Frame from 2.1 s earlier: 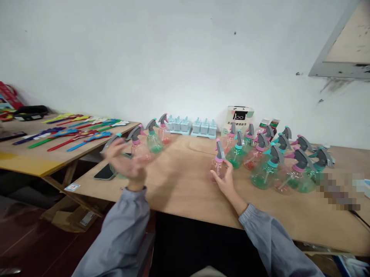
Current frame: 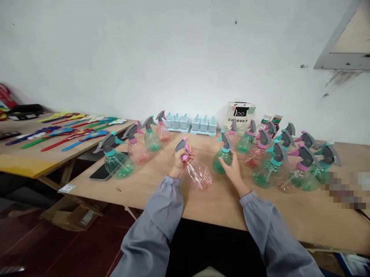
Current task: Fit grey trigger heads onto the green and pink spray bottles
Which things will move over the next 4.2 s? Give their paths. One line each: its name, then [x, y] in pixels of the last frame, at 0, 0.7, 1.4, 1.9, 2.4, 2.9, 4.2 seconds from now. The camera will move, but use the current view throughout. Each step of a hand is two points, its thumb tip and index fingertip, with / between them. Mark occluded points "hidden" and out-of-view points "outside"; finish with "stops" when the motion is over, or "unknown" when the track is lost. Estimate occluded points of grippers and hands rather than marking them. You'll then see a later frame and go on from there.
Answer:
pink spray bottle with grey trigger: [196, 168] [196, 171] [183, 156] [184, 154] [177, 132] hidden [177, 127]
green spray bottle with teal collar: [223, 156] [223, 156] [223, 156] [223, 156] [222, 157] [220, 157] [194, 171]
pink spray bottle with grey trigger: [232, 133] [232, 133] [232, 133] [232, 133] [232, 133] [232, 133] [229, 148]
left hand: [189, 153]/[190, 152] [192, 155]/[195, 152] [190, 144]/[188, 141] [188, 164]/[178, 152] [180, 137]/[173, 130] unknown

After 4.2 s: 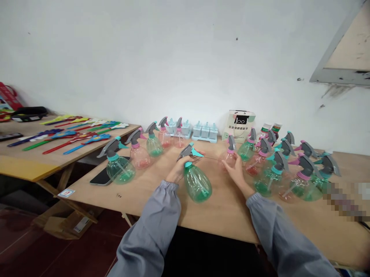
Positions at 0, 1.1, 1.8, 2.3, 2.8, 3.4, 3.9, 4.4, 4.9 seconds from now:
green spray bottle with teal collar: [196, 177] [199, 181] [199, 183] [200, 181] [191, 169] [179, 160] [170, 149] [173, 142] [175, 143]
pink spray bottle with grey trigger: [230, 155] [227, 166] [227, 166] [227, 166] [227, 167] [227, 166] [227, 166] [227, 166] [218, 167]
left hand: [194, 160]/[199, 152] [197, 163]/[201, 157] [199, 164]/[204, 159] [197, 162]/[202, 158] [193, 153]/[195, 151] [187, 152]/[181, 145] [175, 152]/[166, 145] [179, 144]/[166, 133] [228, 162]/[217, 149]
right hand: [223, 160]/[233, 151] [220, 172]/[231, 162] [220, 172]/[231, 162] [220, 172]/[231, 162] [220, 173]/[230, 162] [220, 173]/[230, 162] [220, 173]/[230, 162] [219, 173]/[229, 162] [216, 178]/[219, 164]

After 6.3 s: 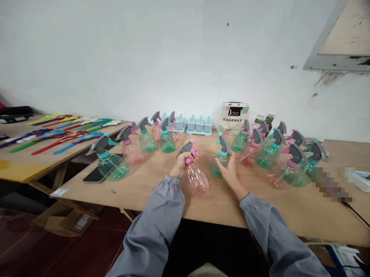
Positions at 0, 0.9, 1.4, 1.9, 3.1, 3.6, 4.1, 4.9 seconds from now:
pink spray bottle with grey trigger: [195, 173] [195, 171] [192, 170] [158, 159] [156, 149] stops
green spray bottle with teal collar: [221, 159] [220, 160] [220, 159] [220, 161] [214, 161] [198, 166] [190, 165] [194, 171]
deeper pink spray bottle with grey trigger: [251, 151] [251, 151] [251, 151] [251, 151] [251, 151] [252, 152] [232, 153] [220, 161]
left hand: [193, 157]/[195, 152] [190, 155]/[193, 148] [186, 154]/[188, 149] [163, 142]/[160, 140] [207, 157]/[192, 137] [203, 153]/[201, 142] [192, 147]/[193, 139] [193, 154]/[196, 151]
right hand: [216, 159]/[225, 151] [216, 160]/[223, 153] [216, 160]/[223, 153] [216, 160]/[224, 152] [212, 164]/[216, 154] [252, 150]/[268, 144] [228, 157]/[237, 150] [215, 166]/[224, 157]

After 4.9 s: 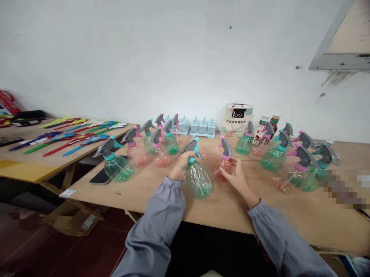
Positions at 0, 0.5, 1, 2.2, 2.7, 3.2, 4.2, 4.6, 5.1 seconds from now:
green spray bottle with teal collar: [197, 173] [196, 172] hidden [144, 167] stops
deeper pink spray bottle with grey trigger: [224, 163] [223, 163] [223, 163] [223, 163] [216, 169] [203, 172] [202, 177] [203, 177] [203, 174]
green spray bottle with pink collar: [245, 141] [245, 141] [245, 141] [245, 141] [245, 141] [244, 141] [231, 168] stops
right hand: [218, 168]/[227, 159] [219, 168]/[228, 159] [219, 168]/[228, 158] [218, 168]/[228, 158] [209, 180]/[221, 159] [241, 139]/[253, 135] [227, 173]/[233, 162] stops

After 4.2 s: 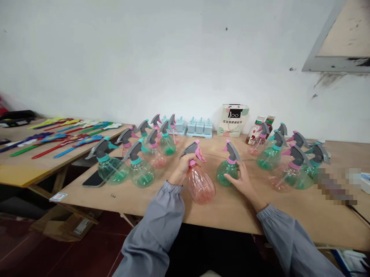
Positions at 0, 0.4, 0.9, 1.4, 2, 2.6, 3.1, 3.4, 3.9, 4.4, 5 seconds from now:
deeper pink spray bottle with grey trigger: [199, 178] [200, 178] [201, 175] [200, 178] [187, 162] [187, 161] [186, 137] [188, 135] stops
green spray bottle with pink collar: [228, 168] [227, 168] [228, 167] [228, 168] [227, 168] [228, 167] [227, 168] [226, 168] [212, 165] [205, 170] [198, 176]
pink spray bottle with grey trigger: [287, 172] [287, 172] [287, 172] [287, 172] [287, 172] [287, 172] [287, 172] [287, 172] [287, 172] [254, 167] [225, 163]
left hand: [198, 159]/[201, 156] [200, 159]/[202, 156] [200, 157]/[207, 151] [200, 158]/[204, 155] [193, 148]/[192, 146] [193, 163]/[180, 149] [191, 139]/[185, 134] [193, 135]/[186, 130] [226, 157]/[217, 142] [215, 159]/[212, 146] [200, 157]/[204, 154]
right hand: [224, 174]/[230, 162] [224, 173]/[230, 161] [224, 173]/[231, 161] [224, 173]/[230, 161] [224, 173]/[230, 161] [224, 173]/[230, 161] [223, 173]/[229, 162] [223, 174]/[229, 162] [214, 176]/[218, 159] unknown

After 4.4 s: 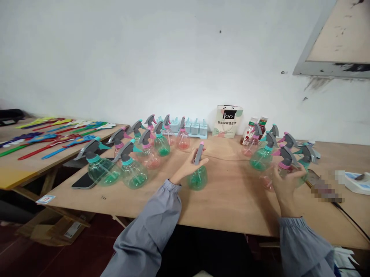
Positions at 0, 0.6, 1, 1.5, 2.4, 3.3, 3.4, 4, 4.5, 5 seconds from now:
green spray bottle with pink collar: [197, 171] [189, 176] [190, 176] [190, 178] [184, 171] [177, 167] [176, 160] [176, 146] stops
pink spray bottle with grey trigger: [246, 167] [219, 163] [219, 163] [220, 163] [219, 163] [218, 164] [218, 165] [218, 165] [202, 168] [195, 172]
green spray bottle with teal collar: [262, 155] [262, 155] [262, 155] [262, 155] [262, 155] [262, 155] [262, 155] [262, 155] [262, 155] [242, 160]
left hand: [208, 160]/[206, 147] [192, 157]/[197, 154] [190, 158]/[195, 155] [189, 159]/[192, 156] [189, 154]/[192, 149] [185, 167]/[175, 156] [183, 161]/[175, 153] [183, 145]/[169, 138] [214, 158]/[205, 145] [206, 168]/[204, 149]

